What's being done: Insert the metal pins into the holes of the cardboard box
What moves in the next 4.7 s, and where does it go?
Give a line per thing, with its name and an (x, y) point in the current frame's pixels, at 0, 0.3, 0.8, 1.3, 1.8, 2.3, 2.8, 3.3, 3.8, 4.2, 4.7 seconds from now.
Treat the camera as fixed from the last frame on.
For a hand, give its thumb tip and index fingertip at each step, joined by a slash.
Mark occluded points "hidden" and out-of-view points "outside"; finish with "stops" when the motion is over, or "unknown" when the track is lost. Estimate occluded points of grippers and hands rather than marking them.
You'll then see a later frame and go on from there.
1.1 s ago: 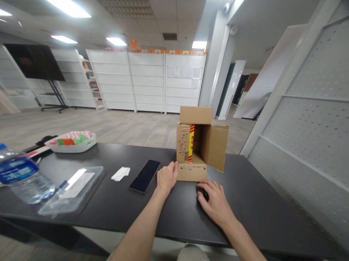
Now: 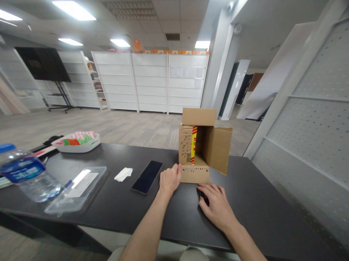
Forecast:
right hand: (203, 197)/(197, 189) (204, 198)/(196, 189) (201, 197)/(196, 189) (200, 197)/(196, 189) (199, 196)/(195, 190) (203, 188)/(199, 189) (204, 169)/(199, 169) (203, 169)/(198, 168) (201, 170)/(197, 168) (199, 171)/(195, 169) (197, 171)/(195, 170)

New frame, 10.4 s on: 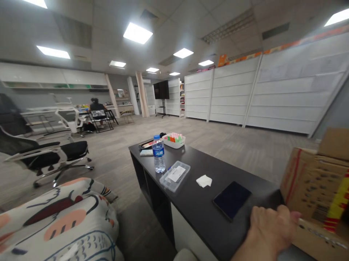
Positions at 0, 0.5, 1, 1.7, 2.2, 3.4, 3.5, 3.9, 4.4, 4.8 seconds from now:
thin metal pin: hidden hidden hidden hidden hidden outside outside outside (348, 240) (346, 243)
left hand: (295, 215)/(289, 217) (293, 212)/(281, 213) (295, 212)/(282, 212) (297, 213)/(282, 212) (297, 212)/(282, 212) (297, 213)/(282, 213) (298, 213)/(282, 213) stops

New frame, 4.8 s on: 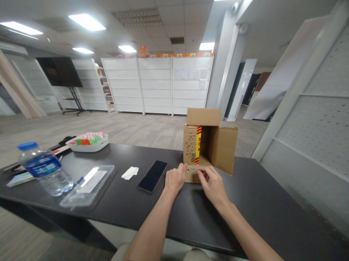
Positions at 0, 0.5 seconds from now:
left hand: (185, 167)/(182, 170) (200, 173)/(192, 172)
right hand: (199, 172)/(197, 173) outside/(157, 257)

